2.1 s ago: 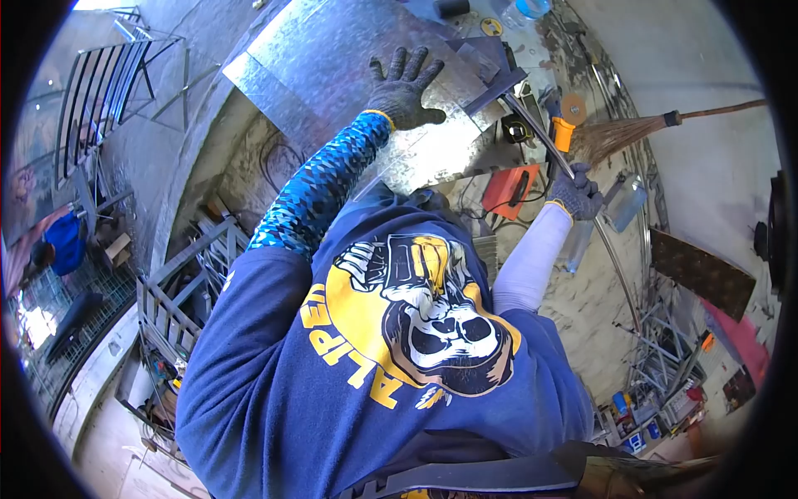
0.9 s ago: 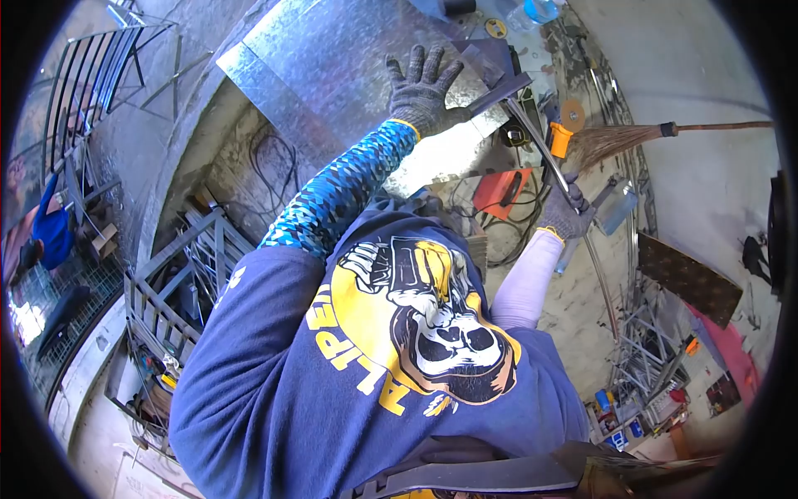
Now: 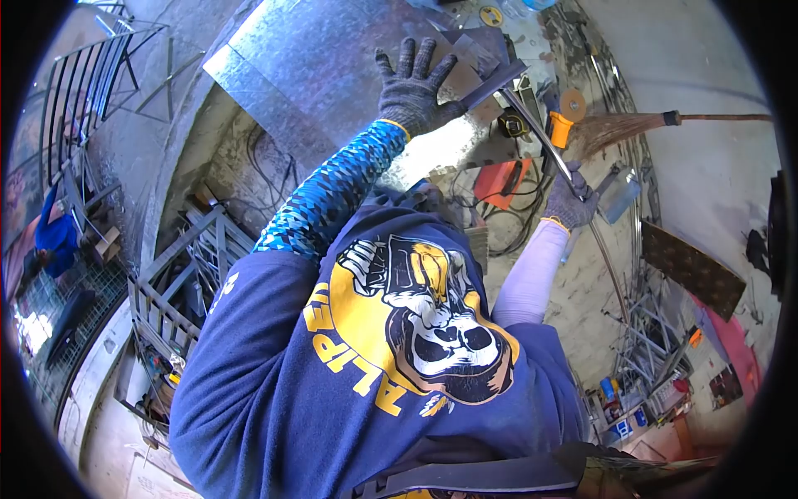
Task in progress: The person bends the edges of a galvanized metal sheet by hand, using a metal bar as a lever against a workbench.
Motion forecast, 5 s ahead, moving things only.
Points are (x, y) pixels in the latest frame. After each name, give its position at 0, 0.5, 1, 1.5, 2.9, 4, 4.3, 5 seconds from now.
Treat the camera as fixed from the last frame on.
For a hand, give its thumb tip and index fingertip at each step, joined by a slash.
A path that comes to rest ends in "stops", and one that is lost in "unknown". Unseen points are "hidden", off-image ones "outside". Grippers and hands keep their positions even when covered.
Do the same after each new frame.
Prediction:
galvanized metal sheet: (346, 70) (345, 70) (346, 69) (345, 70) (340, 77) (348, 83) (337, 86) (349, 73)
T-shaped metal bending bar: (571, 183) (573, 183) (581, 185) (597, 178) (610, 160) (619, 46) (596, 24) (534, 4)
right hand: (597, 194)/(586, 198) (599, 191)/(589, 199) (617, 192)/(603, 200) (636, 188)/(616, 202) (653, 168)/(637, 181) (621, 9)/(628, 41) outside/(591, 2) outside

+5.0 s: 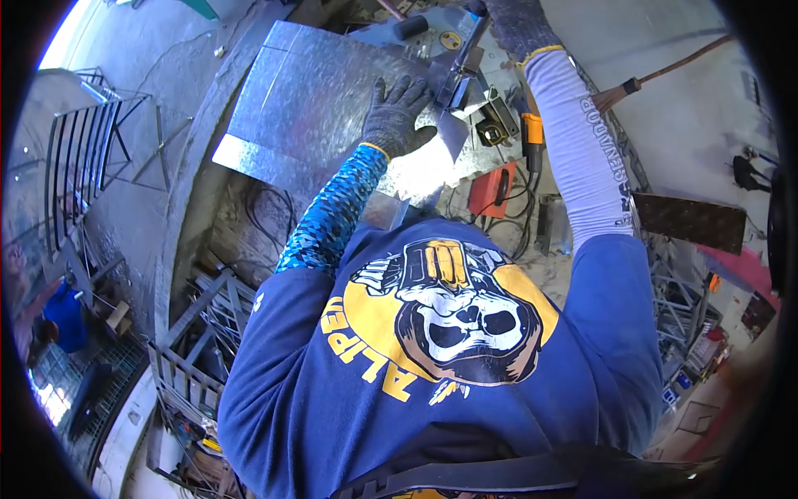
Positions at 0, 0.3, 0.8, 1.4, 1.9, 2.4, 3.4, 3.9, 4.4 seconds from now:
T-shaped metal bending bar: (481, 19) (474, 21) (462, 19) (458, 14) (468, 12) (479, 9) (490, 7) (468, 7) (452, 3)

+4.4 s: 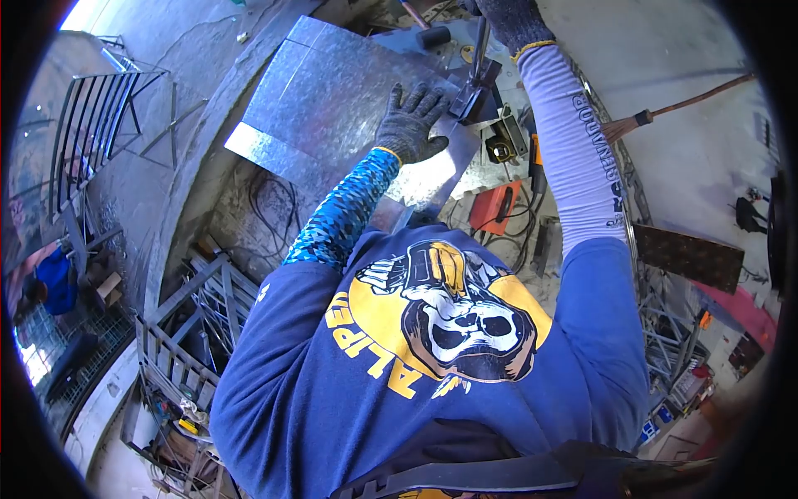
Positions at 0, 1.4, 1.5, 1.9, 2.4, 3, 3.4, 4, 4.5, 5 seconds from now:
T-shaped metal bending bar: (484, 22) (471, 19) (475, 22) (489, 24) (474, 25) (456, 30) (484, 15) (508, 20) (554, 28) (562, 34)
right hand: outside outside outside outside outside outside outside outside outside/(548, 23) outside/(554, 32)

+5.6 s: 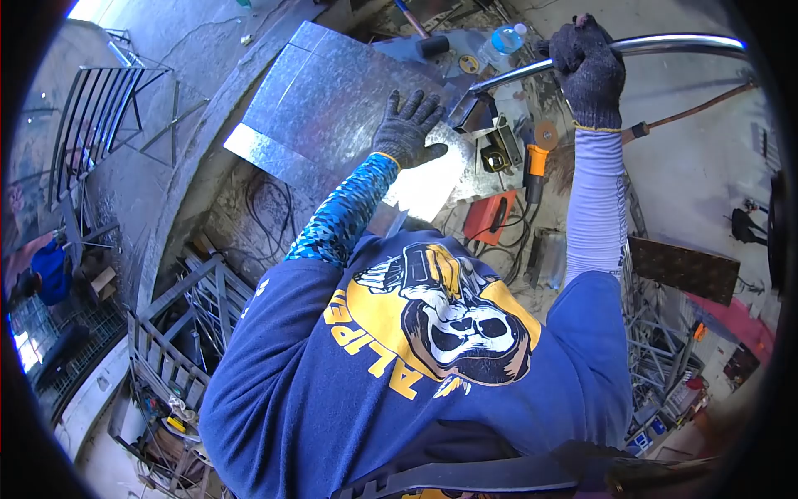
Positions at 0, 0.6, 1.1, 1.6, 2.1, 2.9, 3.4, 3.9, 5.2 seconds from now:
galvanized metal sheet: (352, 116) (351, 115) (352, 115) hidden hidden (353, 114) (354, 114) (362, 133) (333, 128)
T-shaped metal bending bar: (583, 54) (592, 70) (600, 84) (574, 51) (595, 97) (558, 45) (601, 26) (615, 196) (569, 198)
right hand: (576, 21)/(575, 47) (596, 36)/(593, 67) (608, 55)/(598, 59) (564, 16)/(570, 49) (606, 73)/(597, 94) (540, 10)/(542, 39) outside/(623, 1) (607, 173)/(606, 181) (564, 175)/(563, 191)

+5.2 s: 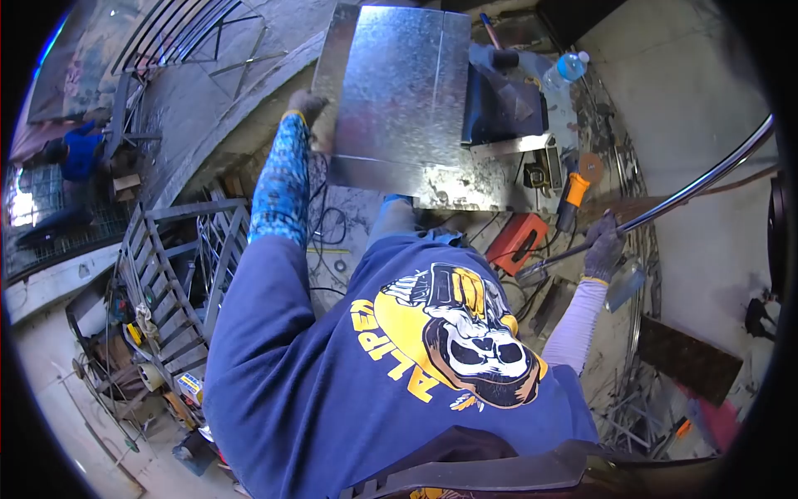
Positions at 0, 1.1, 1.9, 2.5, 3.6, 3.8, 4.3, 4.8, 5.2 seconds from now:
galvanized metal sheet: (397, 102) (457, 99) (461, 96) (461, 103) (464, 104) (465, 104) (467, 103) (463, 98) (460, 94)
T-shaped metal bending bar: (608, 236) (569, 369) (588, 336) (569, 316) (561, 316) (561, 314) (559, 311) (548, 293) (548, 287)
left hand: (327, 102)/(325, 101) (480, 20)/(468, 6) (439, 179)/(480, 138) (441, 179)/(471, 131) unknown
right hand: (609, 210)/(604, 227) (597, 398)/(574, 394) (619, 362)/(596, 348) (599, 328)/(579, 328) (590, 328)/(570, 326) (590, 325)/(569, 324) (587, 322)/(566, 319) (576, 303)/(556, 301) (576, 295)/(556, 295)

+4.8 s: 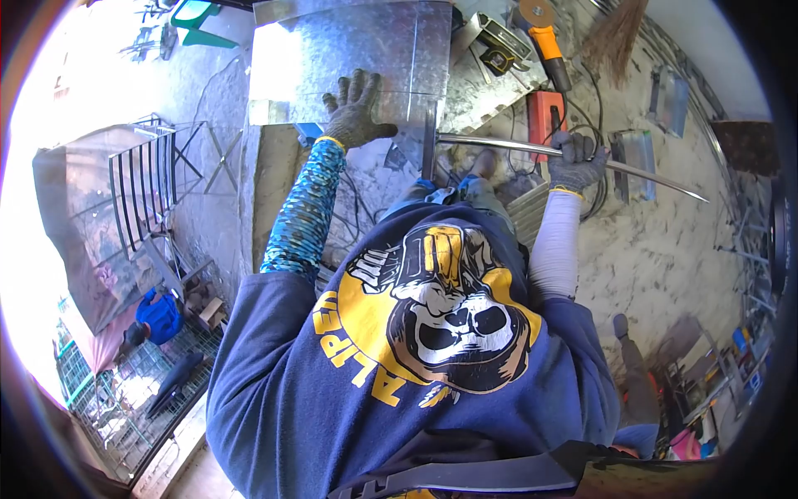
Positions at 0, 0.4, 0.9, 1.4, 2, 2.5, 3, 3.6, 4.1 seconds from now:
right hand: (610, 148)/(589, 159) (602, 139)/(582, 154) (607, 144)/(592, 160) (612, 143)/(599, 161) (608, 145)/(595, 163) (609, 145)/(595, 163) (606, 145)/(595, 165) (616, 144)/(604, 168) (610, 131)/(599, 164)

